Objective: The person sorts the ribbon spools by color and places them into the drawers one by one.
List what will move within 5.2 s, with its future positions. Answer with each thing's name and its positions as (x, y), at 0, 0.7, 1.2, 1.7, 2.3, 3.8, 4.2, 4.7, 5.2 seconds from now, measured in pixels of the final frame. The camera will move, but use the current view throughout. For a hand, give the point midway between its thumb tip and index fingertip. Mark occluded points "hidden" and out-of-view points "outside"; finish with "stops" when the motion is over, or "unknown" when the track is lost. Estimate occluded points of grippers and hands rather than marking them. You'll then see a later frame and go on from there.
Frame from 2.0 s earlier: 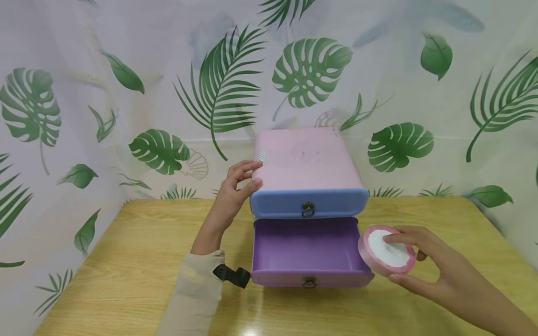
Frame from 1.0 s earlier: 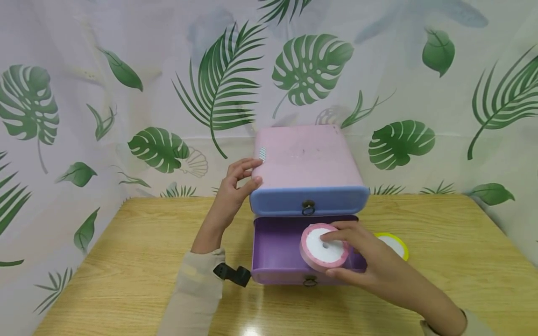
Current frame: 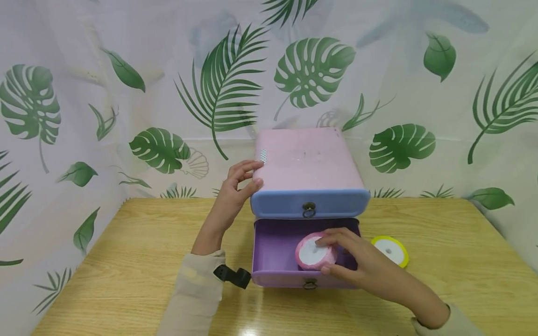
purple drawer with ring pull: (309, 256) (309, 256) (309, 256) (309, 256) (309, 256) (309, 256) (309, 249) (310, 241) (309, 234)
right hand: (323, 250) (330, 254) (343, 283) (335, 296) (321, 300) (311, 280) (310, 264) (310, 248) (308, 235)

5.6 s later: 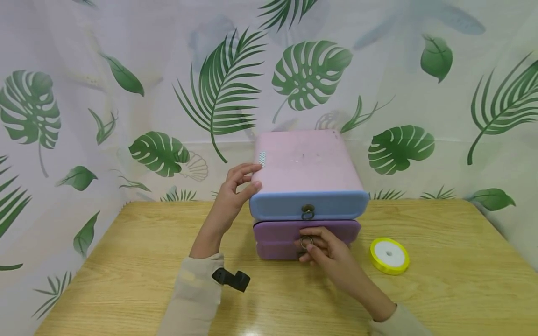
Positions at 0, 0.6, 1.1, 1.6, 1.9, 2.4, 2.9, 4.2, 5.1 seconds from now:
purple drawer with ring pull: (301, 252) (301, 252) (301, 252) (301, 252) (302, 252) (302, 251) (302, 251) (303, 259) (307, 268)
right hand: (308, 233) (310, 235) (321, 243) (313, 252) (310, 252) (301, 249) (302, 250) (302, 262) (307, 277)

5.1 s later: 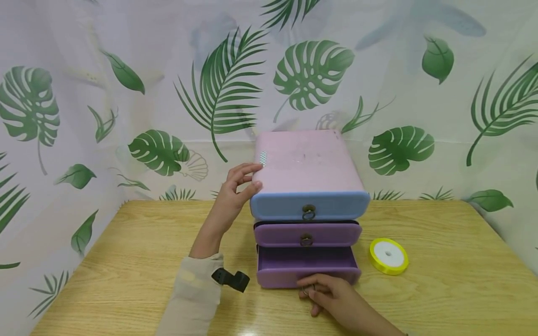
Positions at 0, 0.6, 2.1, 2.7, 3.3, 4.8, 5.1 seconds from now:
right hand: (307, 277) (307, 287) (348, 281) (377, 258) (385, 244) (381, 251) (379, 250)

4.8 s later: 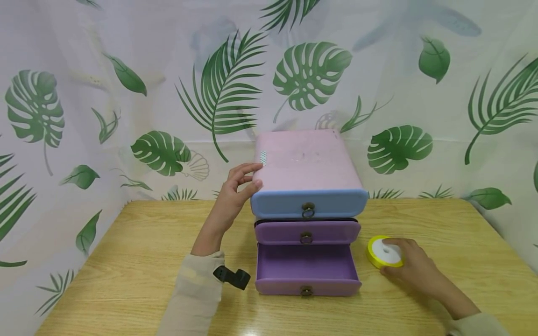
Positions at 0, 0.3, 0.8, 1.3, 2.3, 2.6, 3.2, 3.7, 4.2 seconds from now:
yellow ribbon spool: (386, 253) (384, 251) (374, 249) (364, 260) (327, 266) (317, 264) (310, 261) (297, 264) (288, 265)
right hand: (381, 249) (378, 248) (369, 247) (361, 259) (330, 264) (320, 261) (314, 257) (313, 254) (319, 256)

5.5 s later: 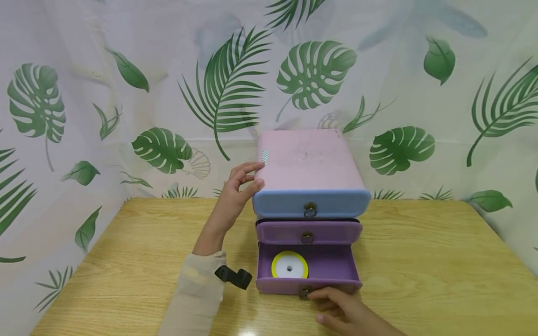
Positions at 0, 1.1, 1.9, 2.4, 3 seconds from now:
purple drawer with ring pull: (308, 271) (307, 268) (306, 259) (306, 255) (305, 251)
right hand: (318, 293) (309, 279) (309, 260) (310, 254) (310, 249)

